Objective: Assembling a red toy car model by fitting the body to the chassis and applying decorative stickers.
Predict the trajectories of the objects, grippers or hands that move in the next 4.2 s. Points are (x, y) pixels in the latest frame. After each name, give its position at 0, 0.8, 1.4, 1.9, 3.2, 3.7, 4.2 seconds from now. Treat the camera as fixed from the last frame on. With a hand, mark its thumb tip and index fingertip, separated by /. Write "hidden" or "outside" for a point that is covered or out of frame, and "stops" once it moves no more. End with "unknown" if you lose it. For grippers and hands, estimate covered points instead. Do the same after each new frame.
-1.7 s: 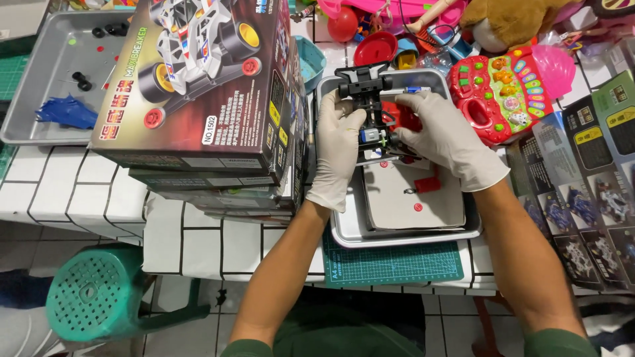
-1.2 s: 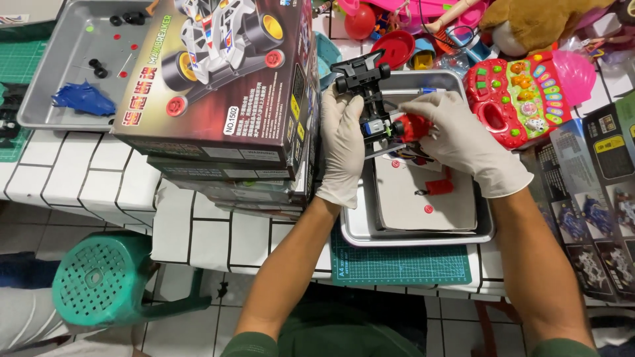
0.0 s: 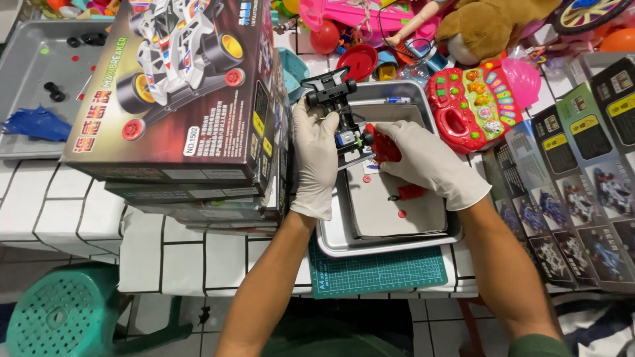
black toy car chassis: (339, 114) (338, 115) (348, 118) (339, 118) (363, 128) (391, 161) (388, 177)
red car body shell: (384, 145) (388, 142) (391, 145) (391, 145) (394, 122) (421, 87) (413, 101)
left hand: (332, 115)/(312, 96) (334, 115)/(305, 89) (344, 123)/(309, 85) (341, 121)/(304, 87) (349, 134)/(319, 91) (385, 162)/(385, 121) (404, 127)/(384, 117)
right hand: (384, 169)/(377, 126) (401, 156)/(396, 134) (413, 180)/(416, 170) (412, 171)/(413, 162) (396, 146)/(400, 110) (409, 114)/(437, 64) (399, 124)/(429, 68)

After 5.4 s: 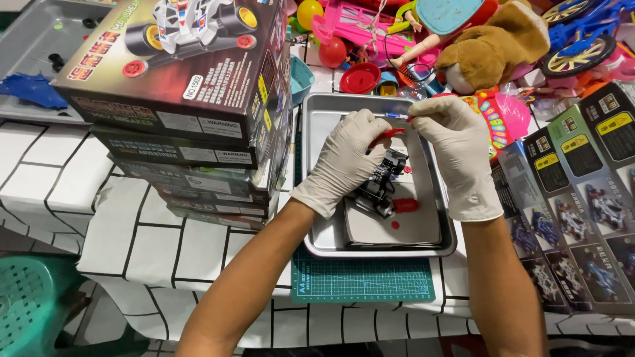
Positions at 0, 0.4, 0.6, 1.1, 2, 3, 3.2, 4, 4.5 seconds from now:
red car body shell: (391, 133) (387, 137) (386, 134) (385, 133) (383, 132) (382, 131) (372, 124) (418, 102) (430, 99)
left hand: (388, 139)/(389, 136) (388, 142)/(387, 138) (388, 141)/(387, 135) (388, 140)/(389, 132) (395, 135)/(408, 105) (394, 134)/(402, 108) (378, 121)/(375, 81) (378, 120)/(367, 87) (382, 156)/(399, 143)
right hand: (412, 119)/(418, 104) (398, 126)/(403, 113) (397, 126)/(400, 114) (399, 126)/(403, 112) (400, 119)/(400, 107) (399, 120)/(399, 109) (392, 120)/(395, 92) (397, 130)/(432, 79) (409, 126)/(447, 78)

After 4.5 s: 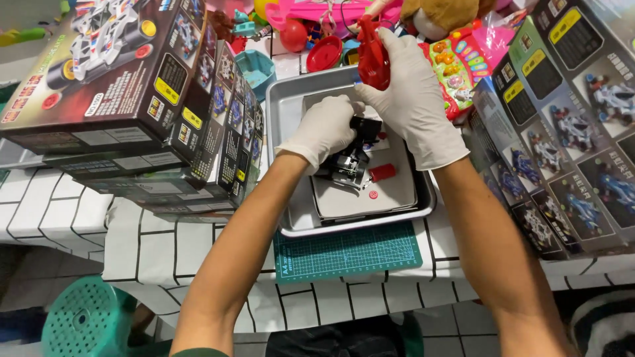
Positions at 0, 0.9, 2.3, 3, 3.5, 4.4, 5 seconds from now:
black toy car chassis: (353, 154) (313, 114) (281, 120) (282, 119) (287, 120) (282, 104) (289, 97)
red car body shell: (373, 57) (343, 80) (315, 105) (319, 105) (305, 105) (301, 96) (311, 86)
left hand: (346, 128)/(365, 111) (310, 96)/(295, 66) (294, 102)/(282, 70) (295, 97)/(283, 70) (289, 93)/(272, 72) (282, 85)/(220, 59) (323, 90)/(318, 77)
right hand: (359, 90)/(381, 29) (342, 116)/(342, 53) (327, 134)/(311, 85) (329, 136)/(319, 84) (327, 116)/(320, 78) (331, 105)/(329, 84) (326, 114)/(330, 80)

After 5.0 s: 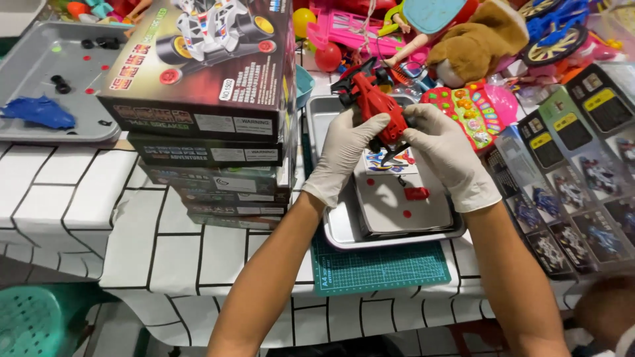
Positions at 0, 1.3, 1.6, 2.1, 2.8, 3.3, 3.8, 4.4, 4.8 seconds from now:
black toy car chassis: (375, 114) (358, 111) (357, 109) (358, 110) (355, 107) (356, 106) (368, 112) (376, 114) (377, 113)
red car body shell: (378, 107) (360, 104) (359, 101) (359, 104) (357, 102) (363, 104) (377, 112) (384, 115) (385, 114)
red rear wing piece: (416, 193) (400, 164) (426, 140) (411, 129) (411, 118) (421, 114) (408, 127) stops
left hand: (392, 113)/(380, 100) (374, 112)/(357, 104) (371, 104)/(353, 95) (374, 112)/(352, 97) (369, 112)/(346, 97) (377, 114)/(362, 96) (394, 127)/(372, 103) (399, 125)/(378, 96) (399, 129)/(373, 86)
right hand: (391, 135)/(397, 106) (410, 167)/(401, 159) (425, 143)/(416, 132) (416, 123)/(412, 118) (422, 120)/(413, 115) (418, 117)/(423, 113) (404, 134)/(407, 129) (397, 136)/(399, 132) (393, 130)/(392, 127)

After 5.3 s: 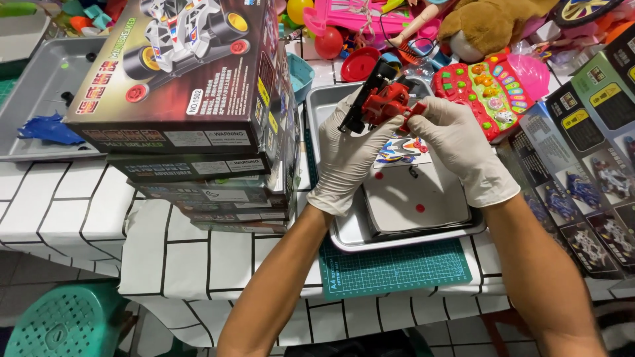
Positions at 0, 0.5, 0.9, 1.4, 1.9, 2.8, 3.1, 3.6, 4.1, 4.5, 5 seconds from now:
black toy car chassis: (377, 103) (373, 102) (373, 100) (378, 105) (382, 103) (370, 101) (336, 97) (350, 99) (360, 107) (358, 106) (364, 106)
red car body shell: (385, 103) (381, 102) (382, 99) (388, 105) (389, 103) (374, 97) (338, 93) (352, 93) (361, 100) (359, 100) (365, 99)
red rear wing piece: (412, 116) (410, 117) (412, 110) (423, 116) (426, 113) (407, 119) (372, 114) (380, 118) (385, 112) (382, 115) (388, 115)
left hand: (389, 131)/(369, 97) (407, 120)/(375, 88) (404, 114)/(377, 91) (417, 118)/(391, 97) (421, 115)/(390, 87) (405, 99)/(375, 77) (363, 91)/(345, 82) (370, 101)/(354, 88) (357, 97)/(353, 96) (356, 95)/(354, 94) (360, 96)/(359, 94)
right hand: (399, 120)/(400, 121) (397, 119)/(399, 118) (407, 109)/(413, 87) (412, 106)/(421, 67) (420, 103)/(428, 64) (405, 118)/(418, 70) (419, 135)/(419, 119) (416, 163)/(418, 155) (421, 168)/(427, 163) (410, 174)/(412, 167) (409, 171)/(407, 160)

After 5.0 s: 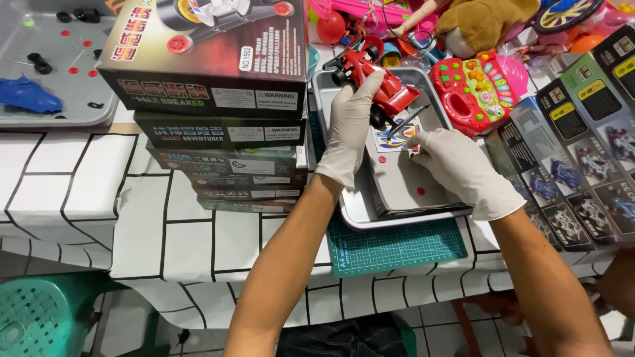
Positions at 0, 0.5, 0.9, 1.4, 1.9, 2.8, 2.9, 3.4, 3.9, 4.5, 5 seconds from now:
red car body shell: (381, 82) (381, 79) (387, 82) (387, 77) (389, 77) (387, 81) (386, 80) (367, 80) (372, 81) (373, 88) (377, 87)
red rear wing piece: (402, 99) (410, 96) (419, 97) (421, 93) (422, 92) (419, 97) (418, 96) (393, 98) (393, 106) (392, 103) (390, 113)
small black body clip: (414, 151) (423, 110) hidden hidden hidden hidden hidden hidden hidden hidden hidden
small red round roller: (382, 160) (382, 160) (382, 160) (382, 160) (382, 160) (382, 160) (382, 160) (382, 160) (396, 149) (413, 136) (411, 147)
left hand: (379, 78)/(372, 78) (392, 76)/(380, 77) (398, 76)/(383, 74) (401, 79)/(384, 75) (398, 81)/(396, 80) (397, 84)/(393, 88) (395, 84)/(392, 83) (383, 78)/(372, 72) (381, 78)/(375, 80) (378, 84)/(374, 82) (389, 92)/(373, 77)
right hand: (414, 156)/(412, 146) (428, 112)/(427, 102) (422, 99)/(427, 97) (421, 96)/(428, 97) (426, 91)/(433, 95) (414, 101)/(428, 100) (418, 103)/(429, 103) (415, 136)/(415, 128) (395, 159)/(387, 161) (415, 141)/(409, 135) (431, 135)/(418, 136)

